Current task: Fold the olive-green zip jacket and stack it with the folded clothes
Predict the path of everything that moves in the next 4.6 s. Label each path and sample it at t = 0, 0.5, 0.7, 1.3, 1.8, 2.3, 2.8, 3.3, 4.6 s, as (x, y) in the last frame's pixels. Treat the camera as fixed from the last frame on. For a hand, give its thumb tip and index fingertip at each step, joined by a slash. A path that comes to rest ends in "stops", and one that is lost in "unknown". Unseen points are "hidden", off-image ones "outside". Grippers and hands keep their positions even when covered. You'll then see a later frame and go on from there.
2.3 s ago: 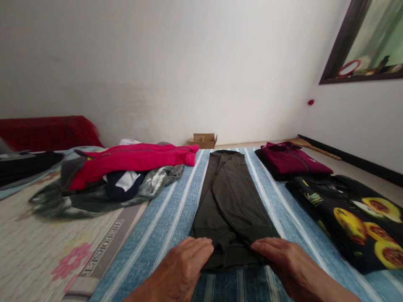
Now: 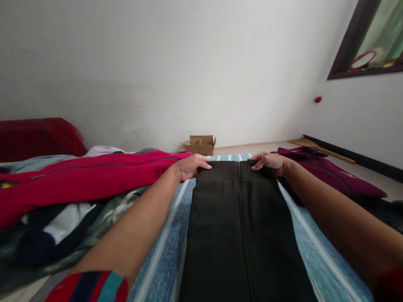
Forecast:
left hand: (213, 173)/(215, 171) (214, 181)/(213, 176) (213, 182)/(212, 179) (210, 180)/(210, 180) (236, 190)/(229, 182) (237, 192)/(228, 183) (231, 193)/(221, 183) (210, 224)/(201, 210) (202, 246)/(203, 243)
right hand: (253, 173)/(248, 171) (245, 177)/(241, 176) (243, 180)/(240, 178) (244, 177)/(243, 177) (242, 177)/(240, 176) (238, 183)/(238, 180) (284, 194)/(280, 195) (276, 229)/(271, 218) (260, 257)/(240, 241)

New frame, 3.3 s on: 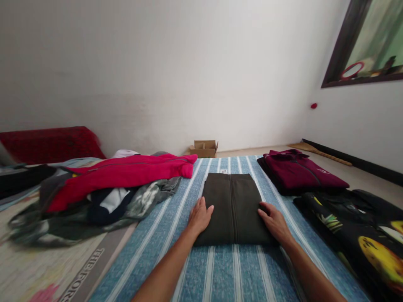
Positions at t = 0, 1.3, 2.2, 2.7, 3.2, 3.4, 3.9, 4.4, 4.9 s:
olive-green zip jacket: (233, 208) (234, 203) (226, 207) (242, 222) (240, 222) (240, 222) (239, 221) (235, 232) (236, 229)
left hand: (211, 207)/(204, 198) (206, 219)/(206, 216) unknown
right hand: (259, 209)/(257, 203) (244, 222)/(231, 213) (234, 235)/(236, 219) (255, 250)/(251, 253) (287, 235)/(292, 237) (279, 229)/(281, 236) (280, 240)/(290, 251) (277, 254)/(287, 271) (252, 194)/(252, 192)

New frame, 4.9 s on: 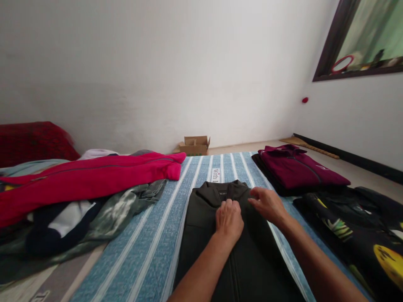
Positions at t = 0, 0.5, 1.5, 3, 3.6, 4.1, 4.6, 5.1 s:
olive-green zip jacket: (232, 242) (229, 234) (231, 236) (229, 233) stops
left hand: (237, 212)/(238, 211) (238, 213)/(241, 214) (240, 216)/(242, 207) (234, 210)/(237, 207) (235, 210)/(238, 210) (235, 210)/(240, 207) (239, 208)/(241, 203) (236, 210)/(241, 211)
right hand: (250, 199)/(249, 197) (240, 196)/(236, 187) (241, 197)/(239, 195) (244, 196)/(243, 199) (243, 193)/(246, 195) (244, 195)/(244, 193) (252, 198)/(239, 187) (246, 189)/(235, 183)

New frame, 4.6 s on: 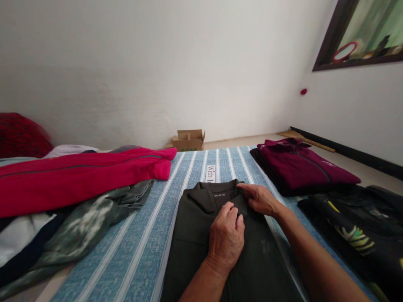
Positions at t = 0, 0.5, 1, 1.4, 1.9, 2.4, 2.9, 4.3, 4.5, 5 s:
left hand: (238, 216)/(240, 209) (234, 217)/(241, 219) (231, 218)/(237, 220) (234, 218)/(237, 220) (234, 218)/(236, 220) (232, 221)/(235, 220) (230, 221)/(230, 216) (202, 208)/(203, 201) (188, 206)/(191, 194) (193, 204)/(194, 196)
right hand: (252, 201)/(237, 187) (245, 190)/(233, 182) (245, 189)/(239, 188) (243, 198)/(228, 192) (239, 203)/(233, 202) (235, 211)/(228, 208) (230, 212)/(223, 213) (213, 204)/(215, 193) (211, 206)/(214, 193) (212, 209)/(214, 192)

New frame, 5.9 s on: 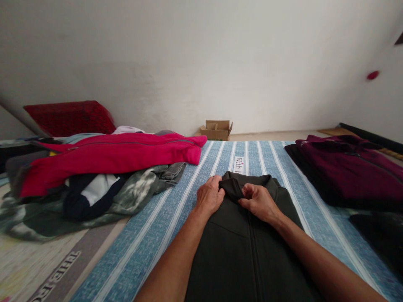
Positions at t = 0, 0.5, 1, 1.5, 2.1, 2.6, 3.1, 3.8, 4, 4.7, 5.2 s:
left hand: (221, 189)/(222, 182) (217, 189)/(220, 184) (218, 188)/(220, 188) (220, 189)/(220, 190) (219, 190)/(221, 192) (216, 183)/(221, 176) (225, 187)/(236, 176) (222, 185)/(230, 173) (222, 186)/(228, 173) (228, 201)/(227, 178) (231, 207)/(221, 178)
right hand: (241, 201)/(245, 200) (241, 203)/(246, 202) (245, 202)/(241, 201) (242, 198)/(231, 191) (242, 200)/(230, 196) (241, 202)/(231, 201) (241, 204)/(232, 201) (235, 203)/(231, 194) (237, 204)/(232, 190) (233, 204)/(233, 192) (233, 202)/(233, 195)

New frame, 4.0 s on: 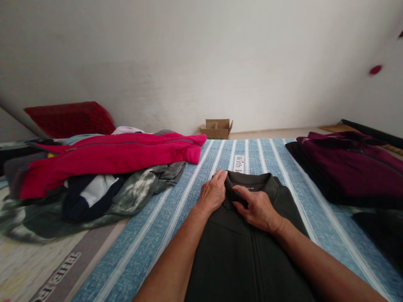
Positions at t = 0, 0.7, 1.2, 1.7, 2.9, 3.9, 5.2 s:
olive-green zip jacket: (253, 238) (252, 236) (251, 235) (252, 237) (253, 239) (254, 242) (249, 247)
left hand: (222, 185)/(228, 172) (228, 200)/(227, 177) (231, 206)/(221, 177) (229, 208)/(221, 178) (229, 210)/(222, 177) (229, 209)/(223, 177) (241, 183)/(241, 179)
right hand: (237, 203)/(232, 190) (233, 203)/(233, 191) (233, 201)/(233, 194) (234, 199)/(234, 191) (238, 200)/(233, 190) (250, 181)/(248, 178) (285, 229)/(277, 228)

